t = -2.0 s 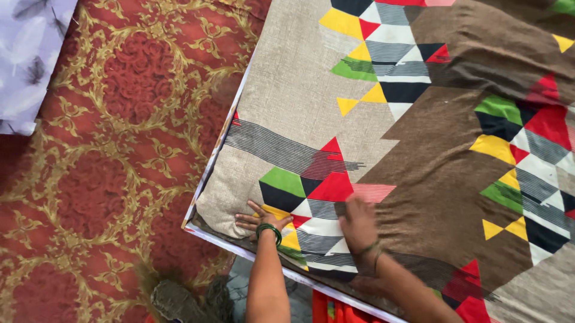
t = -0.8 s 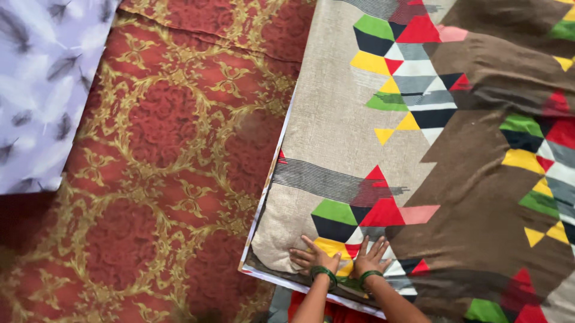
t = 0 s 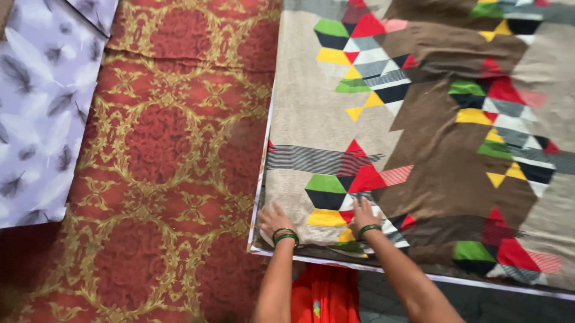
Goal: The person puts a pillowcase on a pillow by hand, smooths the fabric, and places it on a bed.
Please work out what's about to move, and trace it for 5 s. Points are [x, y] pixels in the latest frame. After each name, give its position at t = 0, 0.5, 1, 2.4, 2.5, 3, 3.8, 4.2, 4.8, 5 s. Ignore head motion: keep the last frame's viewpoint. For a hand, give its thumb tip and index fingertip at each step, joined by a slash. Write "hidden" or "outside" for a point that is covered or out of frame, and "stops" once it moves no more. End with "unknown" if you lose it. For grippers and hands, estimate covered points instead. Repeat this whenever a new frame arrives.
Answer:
brown geometric-print bedsheet: [431, 135] [459, 107] stops
left hand: [290, 214]/[279, 202] [346, 261]/[347, 237] [335, 264]/[345, 238] [276, 137]/[307, 118] [280, 130]/[311, 114] [276, 67]/[306, 61] [303, 31]/[329, 27] [293, 10]/[317, 16] [298, 50]/[319, 64] [325, 76]/[346, 83]
right hand: [348, 227]/[356, 198] [350, 257]/[356, 232] [337, 265]/[350, 236] [285, 143]/[320, 127] [287, 137]/[323, 123] [277, 68]/[313, 64] [300, 31]/[332, 35] [293, 7]/[316, 23] [300, 54]/[318, 69] [322, 82]/[339, 93]

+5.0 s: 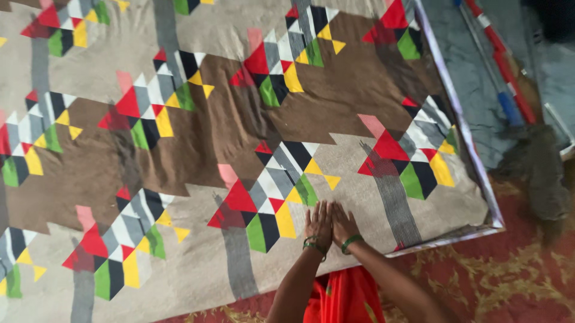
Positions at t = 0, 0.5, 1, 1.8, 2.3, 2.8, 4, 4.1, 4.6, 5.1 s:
brown geometric-print bedsheet: [207, 126] [273, 144] [281, 127] [282, 114] [288, 116] [295, 119] [306, 135] [307, 140] [303, 149] [297, 162]
left hand: [330, 224]/[330, 201] [342, 150]/[323, 138] [342, 148]/[325, 136] [341, 151]/[324, 141] [342, 151]/[325, 139] [341, 149]/[325, 137] [339, 146]/[324, 134] [339, 146]/[324, 134] [351, 157]/[333, 144] [419, 241]/[409, 221]
right hand: [330, 223]/[331, 203] [359, 195]/[368, 179] [336, 119]/[340, 101] [428, 92]/[431, 92] [376, 124]/[386, 112] [390, 158]/[405, 141] [455, 182]/[465, 178] [455, 182]/[465, 179] [453, 181]/[465, 177] [456, 181]/[460, 182]

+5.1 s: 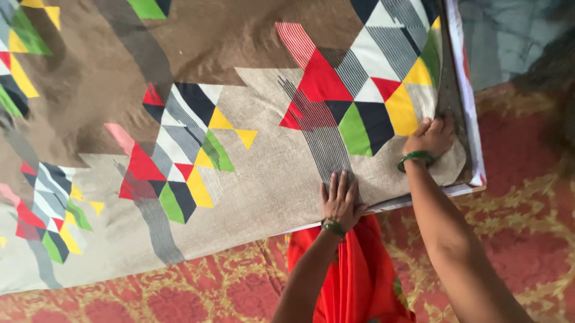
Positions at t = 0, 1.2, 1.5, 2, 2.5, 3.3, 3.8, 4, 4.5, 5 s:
brown geometric-print bedsheet: [216, 108] [217, 103] [207, 118] [136, 117] [159, 1] stops
left hand: [361, 204]/[353, 179] [360, 206]/[363, 196] [364, 209]/[363, 195] [350, 235]/[334, 200] [286, 288]/[265, 270] outside outside outside outside outside
right hand: [427, 120]/[434, 119] [425, 161]/[448, 148] [358, 190]/[374, 165] [353, 207]/[354, 177] [292, 281]/[270, 257] outside outside outside outside outside

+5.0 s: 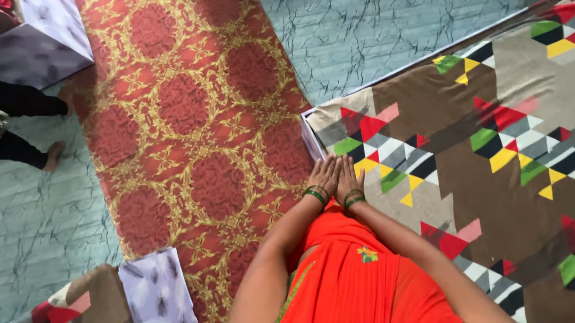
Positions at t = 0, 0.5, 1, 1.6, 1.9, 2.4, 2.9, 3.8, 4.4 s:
left hand: [336, 179]/[339, 161] [308, 101]/[313, 84] [293, 28]/[300, 11] outside outside outside outside outside outside
right hand: [332, 184]/[342, 159] [305, 107]/[316, 85] [294, 39]/[305, 18] outside outside outside outside outside outside

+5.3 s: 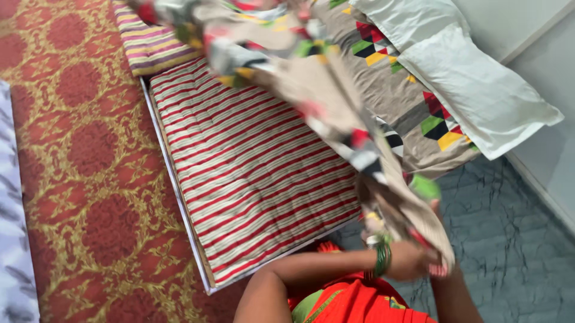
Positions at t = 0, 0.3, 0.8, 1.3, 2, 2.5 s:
brown geometric-print bedsheet: [341, 108] [395, 124] [440, 156] [418, 127] [435, 86] [448, 74]
left hand: [424, 260]/[428, 256] [415, 202]/[417, 201] [455, 191]/[456, 193] [423, 127]/[418, 126] [515, 187]/[517, 183] [489, 130]/[487, 126]
right hand: [431, 205]/[406, 205] [433, 240]/[422, 236] [514, 309]/[505, 283] [538, 220]/[533, 212] [527, 161]/[513, 160] [516, 139]/[506, 137]

